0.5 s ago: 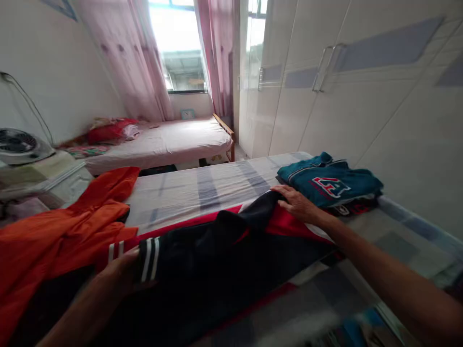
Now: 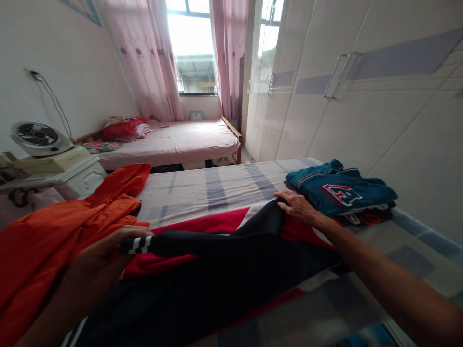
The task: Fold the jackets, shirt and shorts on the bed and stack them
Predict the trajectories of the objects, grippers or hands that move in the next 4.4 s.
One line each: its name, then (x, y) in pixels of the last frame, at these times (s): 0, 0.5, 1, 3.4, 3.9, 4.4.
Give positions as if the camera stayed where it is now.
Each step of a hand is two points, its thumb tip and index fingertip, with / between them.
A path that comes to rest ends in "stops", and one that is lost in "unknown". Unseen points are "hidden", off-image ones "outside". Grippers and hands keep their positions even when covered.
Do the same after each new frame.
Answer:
red, white and navy zip jacket: (221, 265) (219, 272) (218, 272) (232, 260) (122, 336) (163, 291)
left hand: (146, 242)/(148, 233) (134, 271)/(138, 248) (114, 298)/(136, 288) (260, 274)/(250, 244) outside (108, 337)/(121, 321)
right hand: (278, 202)/(272, 195) (275, 206)/(271, 200) (276, 207)/(270, 200) (303, 201)/(301, 193) (1, 318)/(6, 298) unknown

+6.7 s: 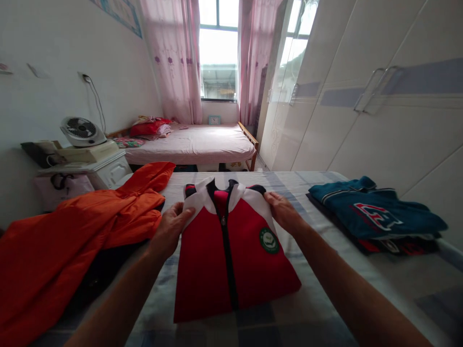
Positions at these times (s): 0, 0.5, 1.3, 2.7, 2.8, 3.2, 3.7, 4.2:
red, white and navy zip jacket: (231, 251) (233, 250) (233, 256) (237, 245) (238, 247) (236, 249) (237, 246) (240, 243)
left hand: (199, 210)/(196, 208) (204, 214)/(203, 207) (198, 217)/(198, 221) (258, 315)/(269, 272) unknown
right hand: (265, 195)/(263, 201) (265, 216)/(263, 212) (265, 210)/(263, 204) (258, 200)/(255, 195) (257, 199)/(255, 190) (254, 212)/(252, 203) (260, 213)/(253, 219) (257, 216)/(248, 220)

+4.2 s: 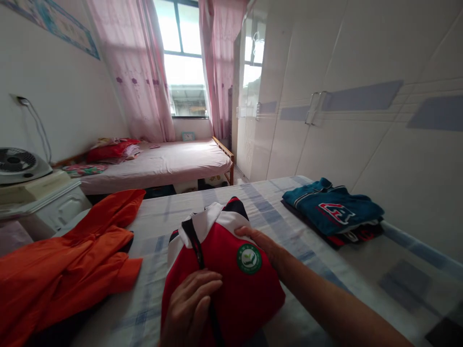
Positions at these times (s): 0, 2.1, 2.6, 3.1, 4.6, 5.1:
red, white and navy zip jacket: (221, 270) (333, 203) stops
orange hooded jacket: (65, 265) (65, 265) (65, 265) hidden (253, 278) (294, 292)
right hand: (237, 234)/(228, 241) (253, 246)/(248, 241) stops

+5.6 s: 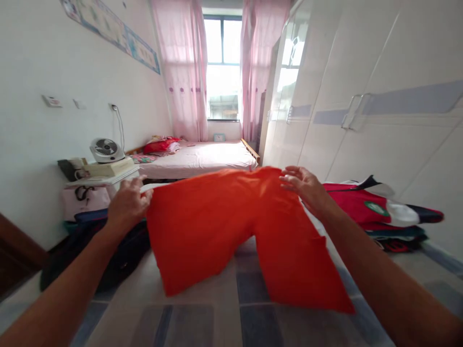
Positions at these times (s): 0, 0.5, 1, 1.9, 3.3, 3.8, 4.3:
orange hooded jacket: (242, 217) (242, 225) (255, 242) (234, 258) (238, 255) (249, 273) (231, 239)
left hand: (155, 188)/(154, 177) (179, 260)/(192, 238) (165, 248)/(171, 242) (167, 269)/(176, 258) (185, 215)/(186, 218) unknown
right hand: (286, 176)/(286, 170) (287, 237)/(285, 243) (346, 243)/(335, 228) (328, 241)/(322, 231) (279, 207)/(273, 208) (274, 207)/(267, 203) (269, 170)/(265, 171)

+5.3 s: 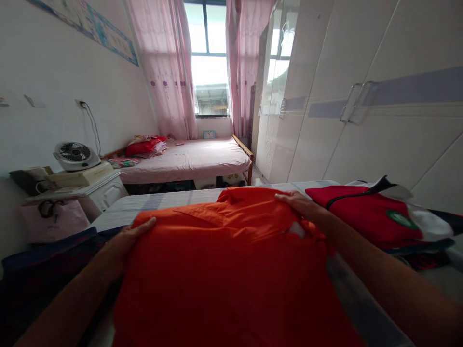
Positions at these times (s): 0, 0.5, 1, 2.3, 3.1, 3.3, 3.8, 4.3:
orange hooded jacket: (231, 265) (225, 122) (236, 243) (239, 266) (240, 253) (243, 253) (245, 269) (242, 264)
left hand: (163, 220)/(164, 222) (122, 76)/(119, 81) (170, 273)/(173, 275) (177, 306)/(182, 275) (244, 207)/(241, 210) (248, 206)/(246, 203) (209, 236)/(205, 236) (196, 290)/(190, 265)
right hand: (274, 194)/(274, 202) (332, 59)/(318, 74) (308, 241)/(301, 233) (269, 254)/(265, 236) (270, 253)/(265, 235) (271, 252)/(265, 235) (282, 247)/(284, 220) (281, 255)/(272, 246)

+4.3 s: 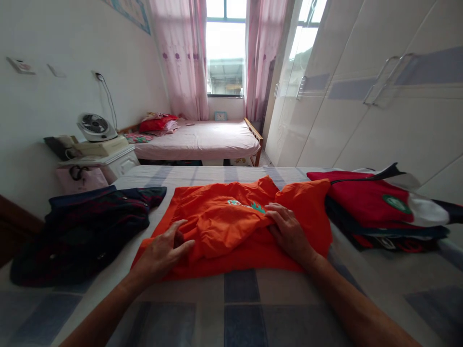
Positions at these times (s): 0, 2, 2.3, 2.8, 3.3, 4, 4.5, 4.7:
orange hooded jacket: (235, 228) (232, 233) (233, 230) (228, 229) (223, 237) (233, 236) (230, 233) (229, 233)
left hand: (193, 238)/(190, 222) (184, 191)/(184, 190) (183, 189)/(183, 188) (179, 184)/(180, 181) (168, 215)/(175, 212) (199, 223)/(203, 213) (224, 252)/(230, 214) (239, 292)/(257, 252)
right hand: (269, 223)/(263, 216) (259, 197)/(258, 198) (266, 175)/(264, 177) (281, 163)/(274, 162) (294, 221)/(284, 221) (275, 186)/(269, 188) (281, 215)/(258, 199) (287, 213)/(268, 204)

